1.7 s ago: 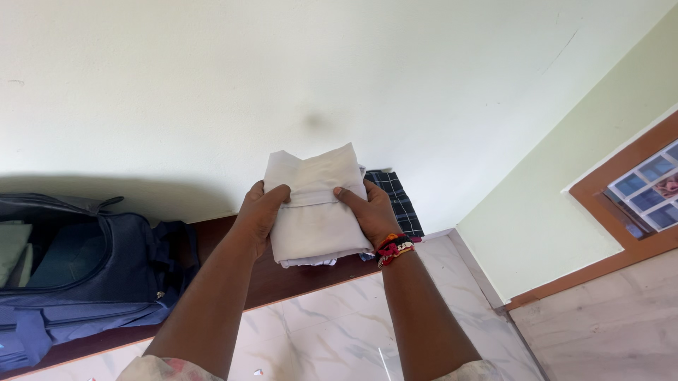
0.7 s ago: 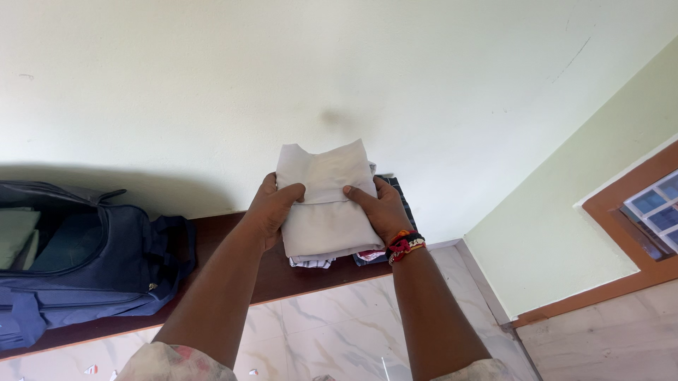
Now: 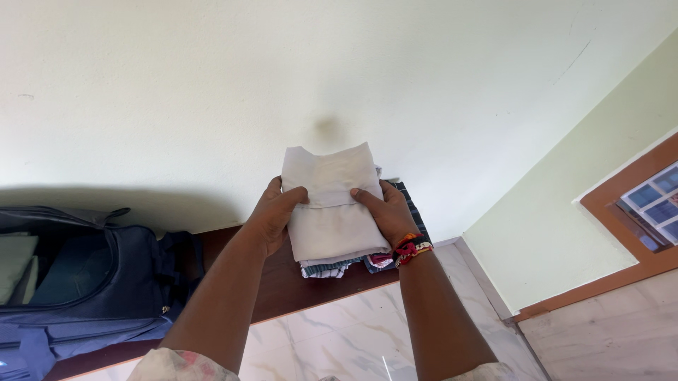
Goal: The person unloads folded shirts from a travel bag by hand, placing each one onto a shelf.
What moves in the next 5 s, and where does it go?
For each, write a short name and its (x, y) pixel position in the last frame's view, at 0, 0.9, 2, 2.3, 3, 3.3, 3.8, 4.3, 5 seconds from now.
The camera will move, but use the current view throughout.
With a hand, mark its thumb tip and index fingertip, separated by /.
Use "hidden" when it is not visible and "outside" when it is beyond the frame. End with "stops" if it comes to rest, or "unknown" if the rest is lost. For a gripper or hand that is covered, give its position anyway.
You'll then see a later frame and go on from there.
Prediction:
folded pale grey shirt: (332, 203) (367, 193) (417, 195) (412, 192) (406, 194) (406, 195) (406, 195) (401, 204) (393, 214)
left hand: (308, 198)/(299, 182) (338, 173)/(337, 169) (403, 170)/(384, 175) (399, 168)/(386, 174) (388, 165)/(381, 176) (386, 167)/(383, 177) (391, 183)/(386, 177) (383, 193)/(372, 190) (377, 203)/(367, 199)
right hand: (353, 192)/(355, 189) (396, 182)/(395, 175) (452, 181)/(441, 174) (447, 173)/(436, 177) (440, 176)/(429, 178) (443, 180)/(431, 182) (441, 178)/(428, 183) (433, 186)/(420, 187) (422, 199)/(411, 199)

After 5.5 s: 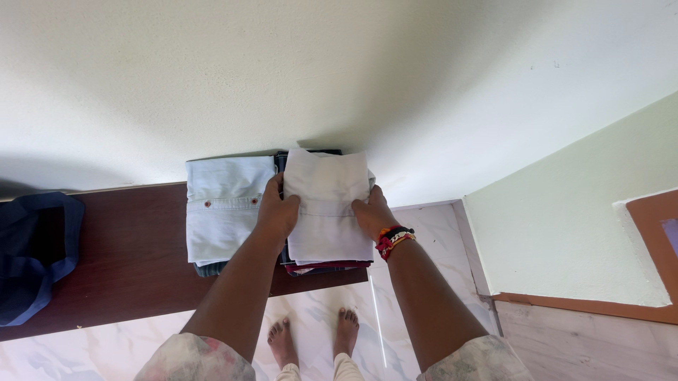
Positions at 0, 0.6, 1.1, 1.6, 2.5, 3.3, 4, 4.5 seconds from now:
left hand: (295, 201)/(283, 177) (291, 197)/(287, 169) (303, 216)/(315, 184) (307, 229)/(309, 184) (307, 225)/(312, 182) (309, 232)/(303, 186) (312, 169)/(313, 140) (283, 167)/(285, 144)
right hand: (357, 203)/(366, 192) (351, 187)/(355, 174) (327, 221)/(328, 171) (315, 233)/(319, 182) (320, 233)/(316, 181) (322, 231)/(343, 191) (347, 163)/(358, 143) (369, 164)/(365, 208)

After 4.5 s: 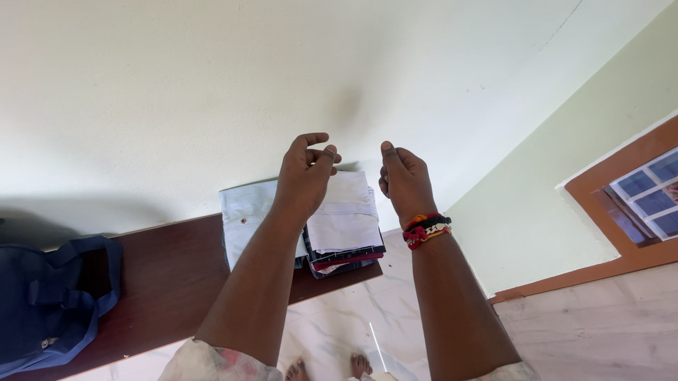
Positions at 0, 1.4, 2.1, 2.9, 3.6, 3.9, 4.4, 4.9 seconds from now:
left hand: (332, 149)/(326, 141) (351, 223)/(368, 243) (213, 238)/(238, 233) (145, 270)/(150, 246) (58, 284)/(65, 255) outside outside outside
right hand: (385, 141)/(386, 170) (413, 231)/(406, 231) (291, 248)/(291, 241) (187, 254)/(202, 243) (91, 259)/(117, 241) outside/(26, 252) outside outside

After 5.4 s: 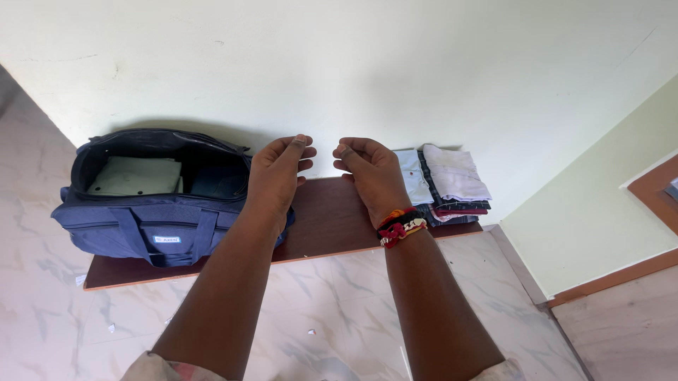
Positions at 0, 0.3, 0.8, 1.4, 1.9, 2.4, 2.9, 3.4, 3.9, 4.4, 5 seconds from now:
left hand: (301, 137)/(313, 142) (269, 129)/(294, 142) (235, 128)/(246, 129) (186, 135)/(203, 135) (167, 130)/(192, 135) (180, 128)/(207, 133) (175, 126)/(184, 123) (147, 110)/(158, 113) (130, 109)/(143, 107) (138, 123)/(153, 121) (161, 127)/(175, 124)
right hand: (341, 148)/(339, 144) (324, 147)/(323, 142) (274, 139)/(277, 132) (212, 138)/(225, 133) (200, 142)/(216, 135) (216, 140)/(232, 133) (226, 135)/(233, 139) (176, 121)/(193, 125) (146, 120)/(164, 115) (174, 144)/(183, 134) (184, 140)/(197, 133)

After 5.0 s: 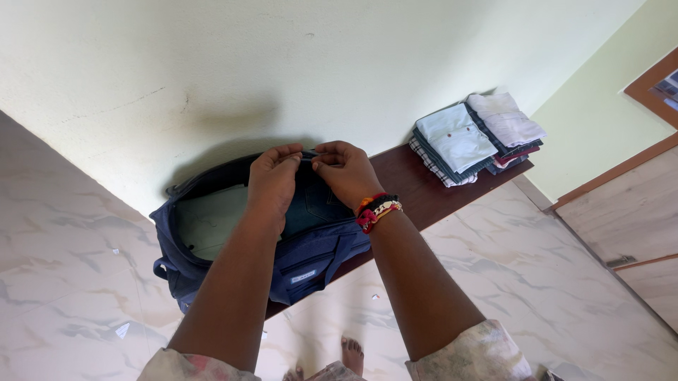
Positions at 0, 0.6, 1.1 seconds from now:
left hand: (297, 158)/(302, 149) (305, 171)/(306, 161) (290, 192)/(295, 177)
right hand: (314, 164)/(315, 151) (323, 171)/(321, 161) (317, 191)/(312, 174)

